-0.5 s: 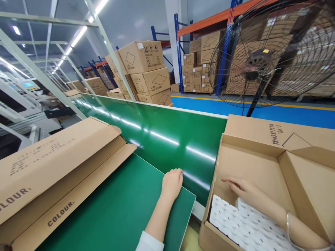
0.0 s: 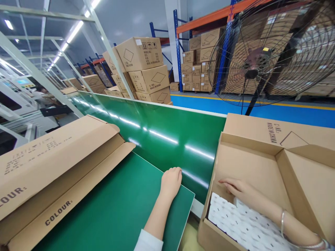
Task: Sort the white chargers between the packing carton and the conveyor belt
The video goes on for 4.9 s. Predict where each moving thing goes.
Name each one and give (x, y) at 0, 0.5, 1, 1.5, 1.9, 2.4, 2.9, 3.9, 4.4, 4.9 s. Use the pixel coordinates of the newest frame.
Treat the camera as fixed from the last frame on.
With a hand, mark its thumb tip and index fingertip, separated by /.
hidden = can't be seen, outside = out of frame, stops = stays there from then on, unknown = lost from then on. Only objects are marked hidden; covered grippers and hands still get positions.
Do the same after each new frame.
right hand: (226, 183)/(219, 184) (226, 182)/(220, 187) (227, 182)/(230, 193) (227, 178)/(225, 184) (227, 176)/(225, 182) (227, 175)/(225, 181) (227, 175)/(226, 181) (227, 174)/(226, 180) (227, 175)/(225, 180) (229, 176)/(227, 182)

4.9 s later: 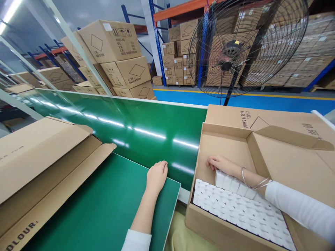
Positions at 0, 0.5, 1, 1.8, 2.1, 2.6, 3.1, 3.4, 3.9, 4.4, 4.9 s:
small white charger: hidden hidden hidden hidden (250, 190) (250, 192) (244, 191) (245, 193) (245, 191) (243, 189) (241, 186)
right hand: (210, 162)/(209, 168) (210, 163)/(208, 168) (209, 167)/(207, 174) (234, 193)/(232, 187) (232, 188)/(237, 188) (230, 176)/(236, 184) (240, 182)/(232, 178) (244, 186)/(232, 177) (242, 184)/(234, 177) (242, 182)/(235, 180) (242, 184)/(231, 172)

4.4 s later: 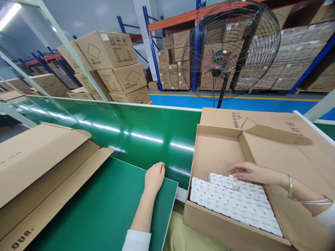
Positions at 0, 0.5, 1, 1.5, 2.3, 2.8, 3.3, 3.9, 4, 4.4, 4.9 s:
right hand: (233, 177)/(228, 176) (233, 179)/(224, 169) (233, 180)/(223, 168) (232, 180)/(222, 170) (222, 168)/(216, 171) (212, 173)/(208, 184) (222, 171)/(214, 169) (226, 171)/(233, 184) (225, 169)/(229, 182) (210, 161)/(207, 167) (209, 160)/(206, 167)

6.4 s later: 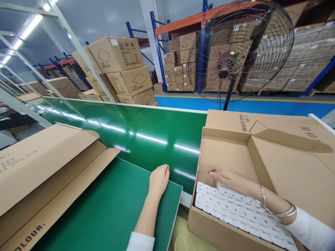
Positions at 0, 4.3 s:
right hand: (211, 171)/(214, 186) (259, 188)/(260, 198)

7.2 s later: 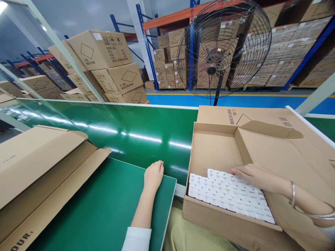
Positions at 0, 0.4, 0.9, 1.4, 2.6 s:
left hand: (161, 164)/(164, 165) (161, 164)/(164, 165) (161, 164)/(164, 165) (207, 166)/(209, 166) (227, 165)/(223, 177)
right hand: (231, 169)/(242, 183) (225, 171)/(236, 184) (226, 173)/(236, 186) (232, 176)/(229, 183) (237, 171)/(238, 185)

